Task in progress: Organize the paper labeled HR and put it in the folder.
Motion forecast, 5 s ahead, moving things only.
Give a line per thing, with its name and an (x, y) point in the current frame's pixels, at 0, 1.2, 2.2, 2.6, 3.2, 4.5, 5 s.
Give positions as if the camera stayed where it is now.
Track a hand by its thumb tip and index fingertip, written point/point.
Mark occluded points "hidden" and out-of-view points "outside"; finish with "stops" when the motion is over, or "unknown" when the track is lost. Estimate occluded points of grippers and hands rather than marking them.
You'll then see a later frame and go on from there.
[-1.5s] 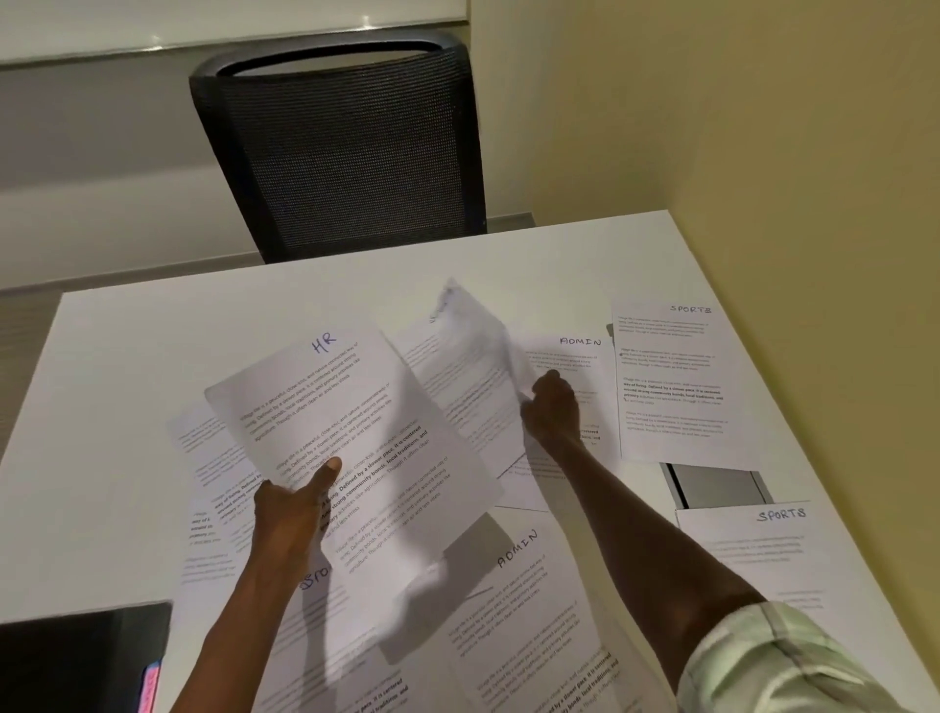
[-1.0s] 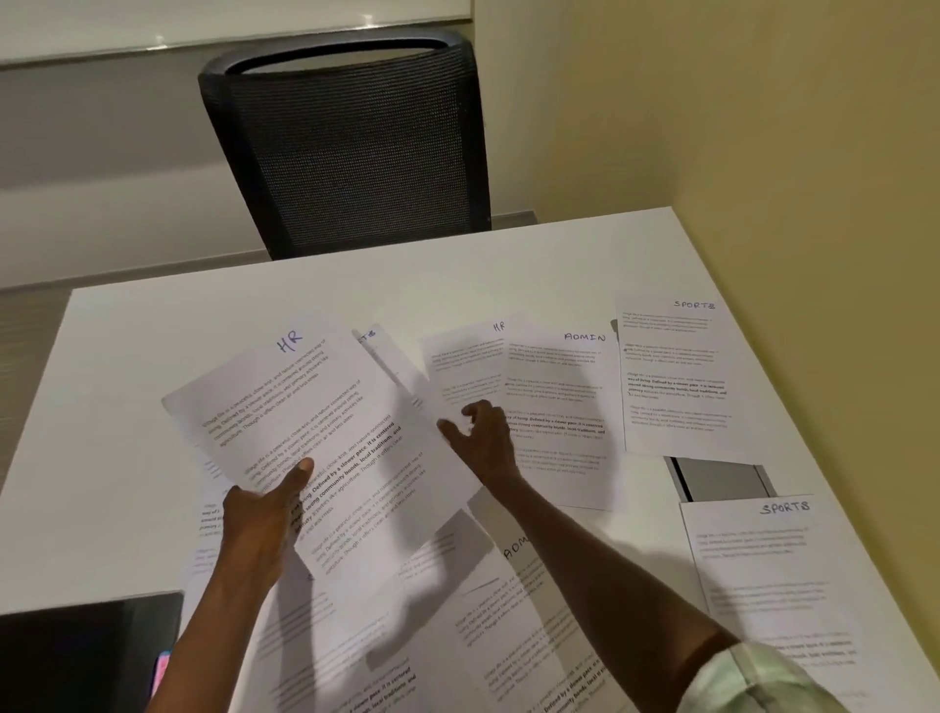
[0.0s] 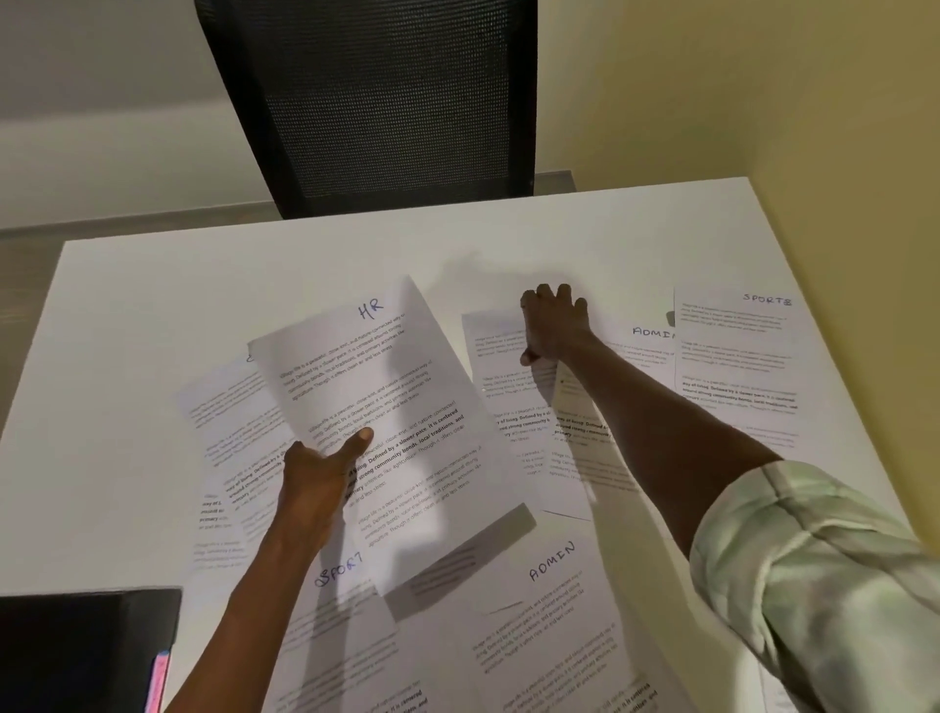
stack of HR papers: (385, 429) (321, 548) (612, 686) (695, 658) (639, 704) (724, 700) outside
left hand: (374, 431)/(326, 467) (312, 505)/(297, 491) (469, 604)/(522, 580) (632, 705)/(600, 654) outside/(568, 697) outside/(647, 672) outside/(682, 703)
right hand: (522, 364)/(535, 309) (408, 488)/(399, 407) (687, 666)/(682, 589) (788, 687)/(801, 615) outside/(698, 670) outside/(779, 671) outside/(835, 661)

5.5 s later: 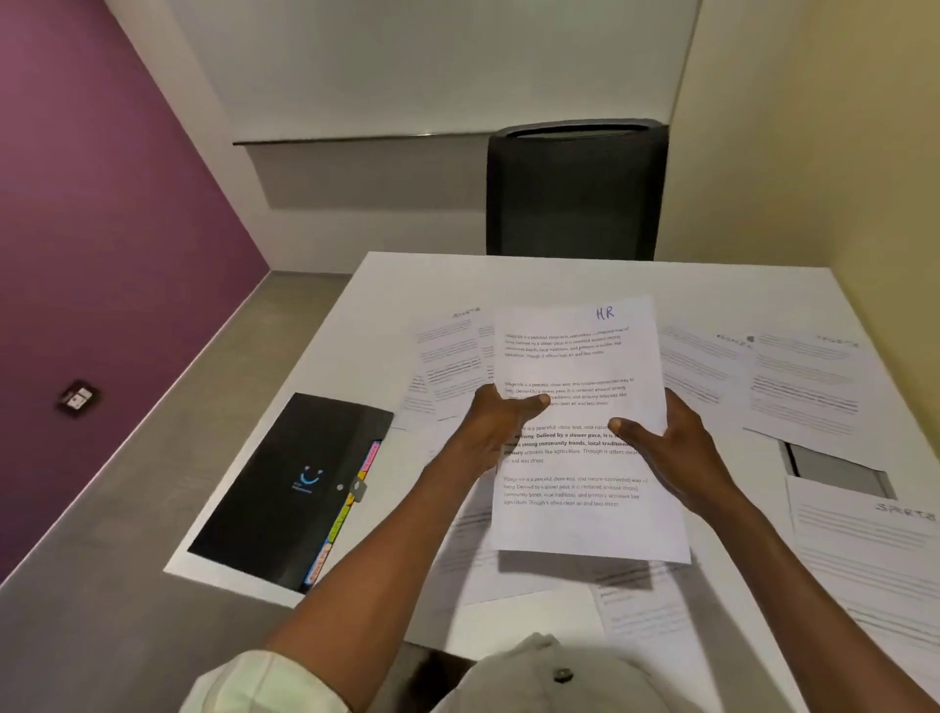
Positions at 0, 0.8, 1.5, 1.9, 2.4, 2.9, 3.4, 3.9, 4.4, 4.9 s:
stack of HR papers: (583, 426) (465, 455) (455, 453) (433, 427) (339, 406) (315, 395) (290, 403) (271, 416) (265, 435) (277, 440)
black expanding folder: (297, 485) (297, 485) (295, 487) (287, 478) (281, 472) (281, 470) (265, 466) (258, 466) (290, 455) (287, 458)
left hand: (551, 406)/(544, 391) (351, 478)/(331, 462) (353, 472)/(340, 461) (339, 456)/(345, 433) (310, 406)/(307, 380) (289, 389)/(283, 356) (282, 383)/(273, 352) (271, 380)/(260, 349) (269, 380)/(261, 348) (284, 387)/(280, 357)
right hand: (611, 420)/(622, 387) (483, 455)/(509, 442) (471, 451)/(499, 436) (452, 425)/(479, 408) (366, 406)/(381, 396) (346, 387)/(350, 380) (319, 400)/(331, 387) (287, 412)/(305, 390) (263, 432)/(284, 418) (279, 427)/(299, 430)

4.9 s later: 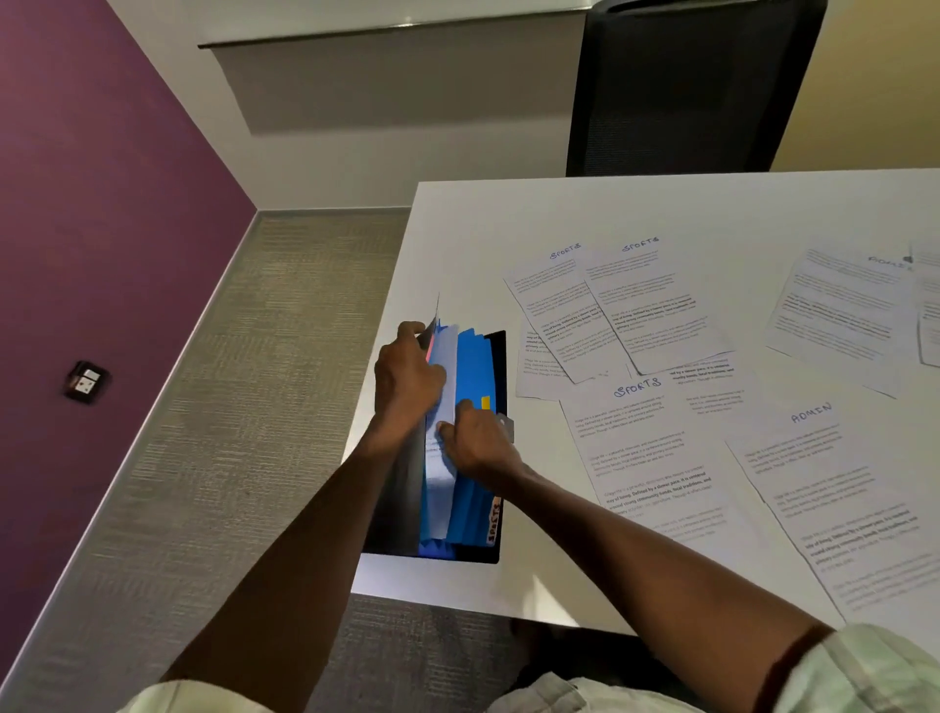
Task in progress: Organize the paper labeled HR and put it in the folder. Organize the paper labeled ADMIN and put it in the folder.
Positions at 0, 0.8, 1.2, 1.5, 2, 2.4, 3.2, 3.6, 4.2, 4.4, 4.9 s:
black expanding folder: (441, 448) (420, 458) (417, 462) (404, 455) stops
left hand: (433, 368)/(417, 331) (483, 455)/(476, 436) (496, 488)/(485, 459) (526, 443)/(513, 422) (653, 420)/(609, 389) (669, 409)/(619, 381) (694, 409)/(645, 383) (732, 416)/(685, 389) (759, 402)/(739, 383) (771, 372)/(761, 352) (746, 321)/(741, 304)
right hand: (444, 418)/(459, 418) (621, 437)/(618, 449) (653, 439)/(649, 453) (702, 431)/(695, 445) (819, 413)/(809, 429) (834, 400)/(829, 417) (872, 412)/(862, 430) (927, 433)/(915, 447) (926, 395)/(933, 405) (891, 350)/(922, 371) (852, 350)/(892, 360)

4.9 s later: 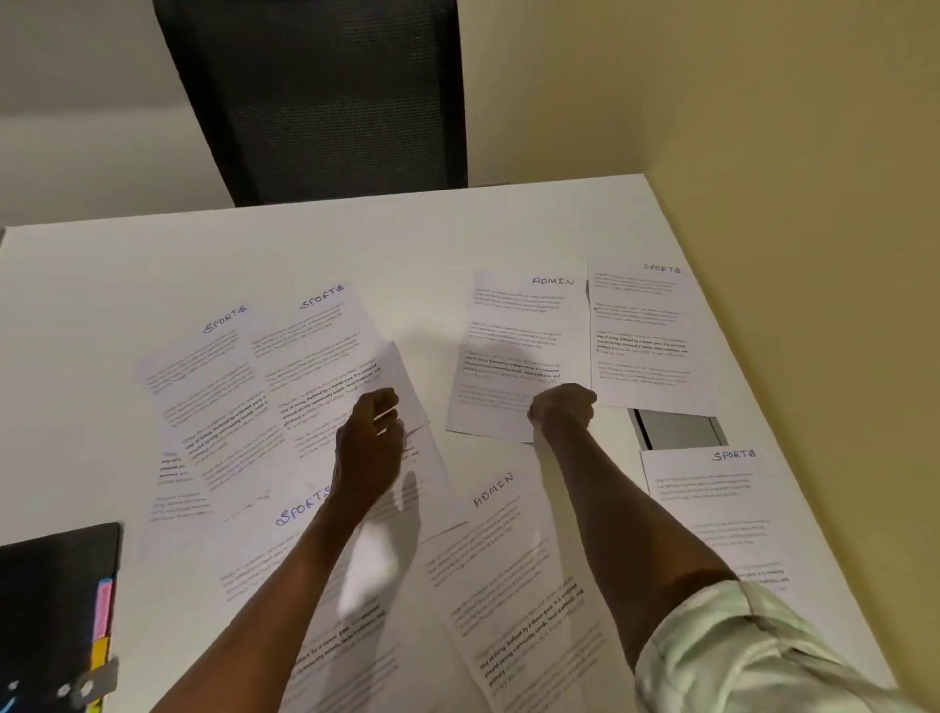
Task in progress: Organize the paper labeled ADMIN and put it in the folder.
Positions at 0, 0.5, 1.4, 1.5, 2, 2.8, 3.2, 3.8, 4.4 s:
paper labeled ADMIN: (517, 354) (484, 391) (323, 587) (295, 621) (287, 676) (388, 569) (556, 573) (576, 566) (528, 550)
paper labeled ADMIN: (521, 595) (521, 595) (521, 595) (521, 595) (528, 600) (543, 554) hidden hidden hidden
left hand: (392, 420)/(390, 395) (405, 393)/(399, 408) (272, 679)/(268, 645) outside/(239, 668) outside (412, 635)/(423, 601) (477, 593)/(508, 611) (512, 613)/(503, 584) (472, 633)/(457, 594)
right hand: (532, 403)/(570, 404) (535, 452)/(537, 441) (603, 640)/(630, 613) (597, 649)/(635, 617) (611, 637)/(620, 624) (646, 641)/(650, 641) (628, 585)/(626, 555) (646, 602)/(646, 556) (590, 597)/(591, 549)

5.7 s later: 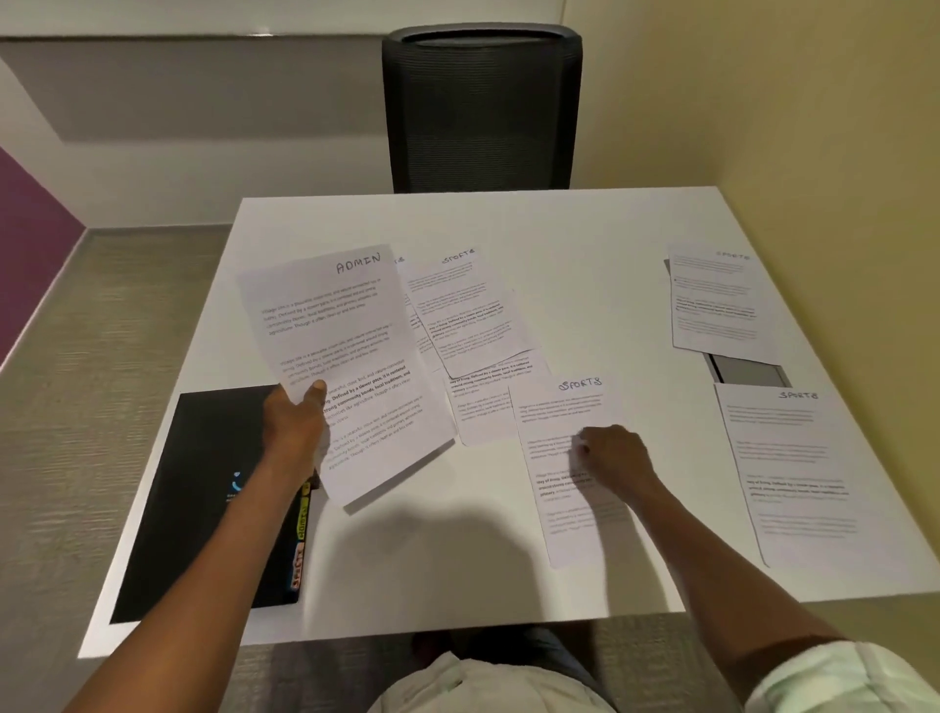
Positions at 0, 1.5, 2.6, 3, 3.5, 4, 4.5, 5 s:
paper labeled ADMIN: (345, 370) (391, 362) (450, 396) (480, 342) (497, 377) (441, 358) (258, 396) (276, 387)
paper labeled ADMIN: (492, 397) (562, 350) (510, 386) hidden hidden hidden hidden hidden
paper labeled ADMIN: (356, 379) (356, 379) (356, 379) (356, 379) (356, 379) (356, 379) (356, 379) (431, 507)
sheet labeled SPORTS: (464, 312) (464, 312) (464, 312) (464, 312) (464, 312) (464, 312) (464, 312) (465, 358)
sheet labeled SPORTS: (411, 301) (411, 301) (411, 301) (411, 301) (411, 301) (411, 301) (411, 301) (417, 418)
sheet labeled SPORTS: (576, 468) (648, 434) stops
left hand: (320, 385)/(317, 373) (360, 374)/(362, 374) (430, 379)/(432, 371) (445, 352)/(435, 338) (477, 389)/(457, 368) (418, 390)/(405, 379) (245, 417)/(225, 414) (259, 408)/(240, 403)
right hand: (588, 457)/(598, 468) (598, 397)/(605, 403) (537, 383)/(543, 375) (513, 375)/(521, 350) (521, 403)/(529, 378) (510, 414)/(505, 400) (416, 451)/(418, 419) (458, 484)/(463, 480)

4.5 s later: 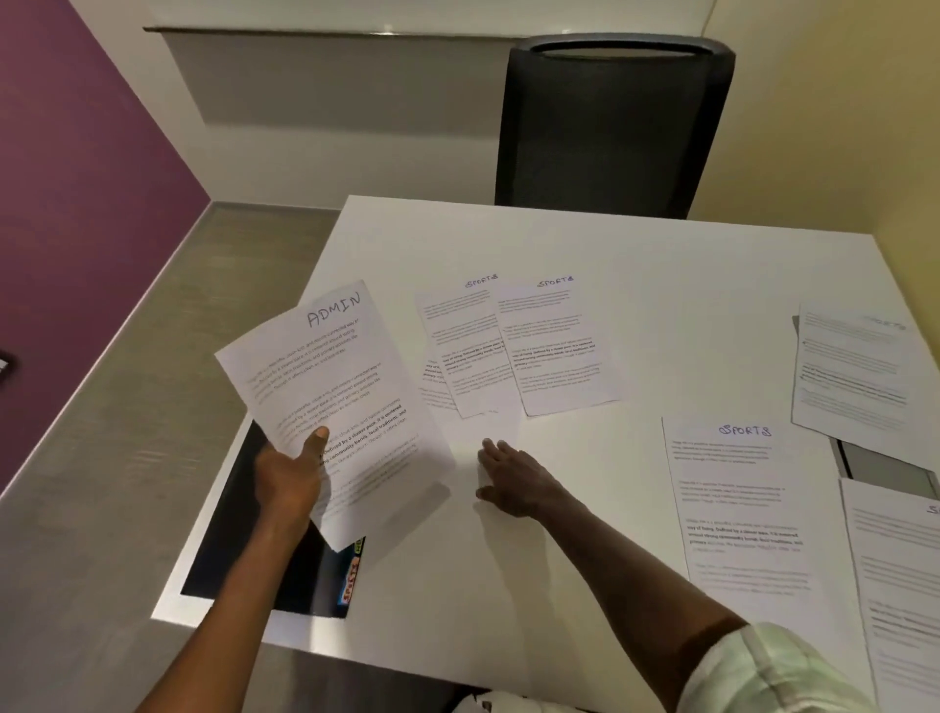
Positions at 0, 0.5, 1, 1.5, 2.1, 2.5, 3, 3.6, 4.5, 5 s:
paper labeled ADMIN: (338, 412) (355, 405) (365, 419) (381, 409) (438, 409) (443, 437) (433, 444) (453, 429) (405, 418) (424, 395)
paper labeled ADMIN: (438, 390) (480, 556) (496, 555) (500, 523) (713, 523) (585, 501) (565, 488) (567, 487) (605, 470) (630, 448)
sheet labeled SPORTS: (555, 345) (536, 412) (550, 390) stops
sheet labeled SPORTS: (470, 350) (473, 481) (509, 508) stops
left hand: (323, 433)/(304, 423) (337, 425)/(320, 414) (343, 439)/(329, 430) (361, 426)/(350, 411) (420, 412)/(407, 399) (423, 430)/(409, 423) (417, 436)/(408, 426) (438, 418)/(425, 408) (389, 419)/(375, 407) (417, 394)/(395, 382)
right hand: (479, 488)/(485, 452) (518, 534)/(524, 531) (533, 549)/(583, 527) (585, 527)/(578, 531) (833, 538)/(815, 527) (641, 581)/(658, 584) (637, 535)/(672, 537) (601, 516)/(647, 497) (638, 523)/(641, 522) (657, 504)/(659, 501)

